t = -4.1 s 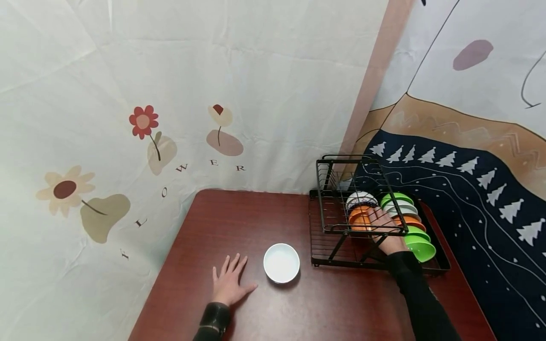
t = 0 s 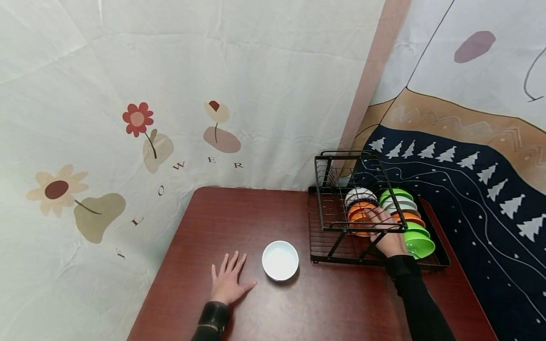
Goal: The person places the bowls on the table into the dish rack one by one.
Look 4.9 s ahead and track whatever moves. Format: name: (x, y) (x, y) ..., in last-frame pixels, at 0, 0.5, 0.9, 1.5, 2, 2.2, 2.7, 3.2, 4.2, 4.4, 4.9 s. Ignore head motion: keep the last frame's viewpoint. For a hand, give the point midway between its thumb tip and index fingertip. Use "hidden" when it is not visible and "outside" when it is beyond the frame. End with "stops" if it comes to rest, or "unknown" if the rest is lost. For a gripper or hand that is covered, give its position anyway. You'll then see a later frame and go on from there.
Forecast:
white bowl: (280, 260) (280, 260) (280, 260) (280, 260) (280, 260) (280, 261) (280, 259) (285, 257) (311, 276) (313, 278) (314, 281)
left hand: (252, 271) (251, 271) (252, 270) (251, 271) (261, 255) (268, 257) (265, 252) (270, 252) (295, 268) (298, 269) (300, 276)
right hand: (374, 221) (386, 233) (392, 267) (383, 293) stops

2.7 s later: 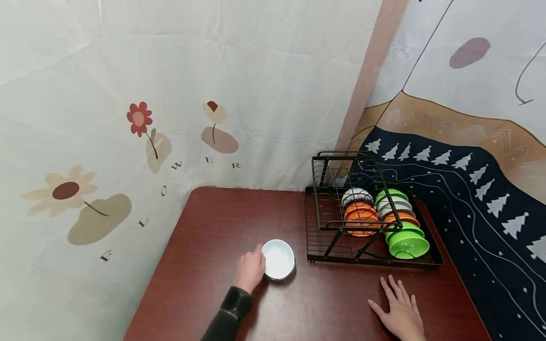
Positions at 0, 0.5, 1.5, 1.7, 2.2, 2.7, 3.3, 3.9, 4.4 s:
white bowl: (277, 259) (283, 256) (308, 275) (310, 276) (311, 280) (314, 278) (369, 275) (403, 273) (385, 240)
left hand: (262, 251) (268, 251) (293, 266) (295, 267) (297, 274) (300, 270) (255, 258) (248, 278) (249, 277)

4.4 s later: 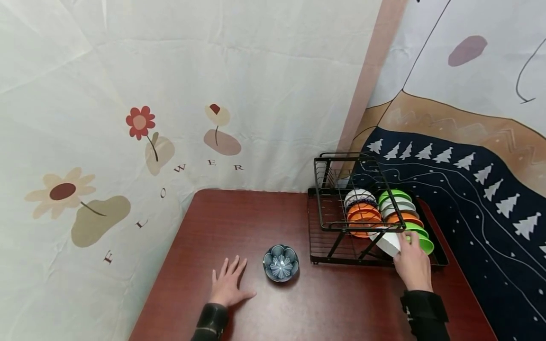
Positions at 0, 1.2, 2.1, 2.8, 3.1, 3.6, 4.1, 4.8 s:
white bowl: (388, 241) (366, 231) stops
right hand: (405, 245) (382, 229) (381, 230) (390, 248) (385, 276) (377, 295) stops

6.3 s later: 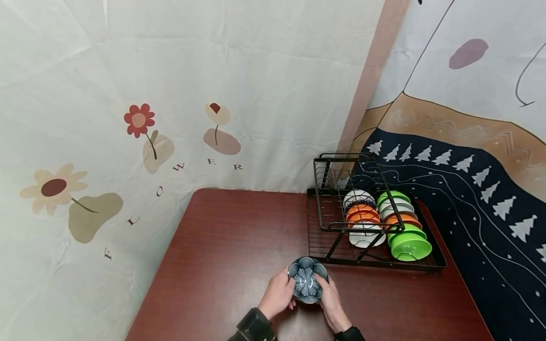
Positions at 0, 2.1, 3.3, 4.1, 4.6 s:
blue flower-patterned bowl: (308, 279) (390, 280) (374, 240) (367, 246) hidden
left hand: (299, 281) (267, 282) stops
right hand: (317, 273) (405, 276) (390, 247) (378, 238) unknown

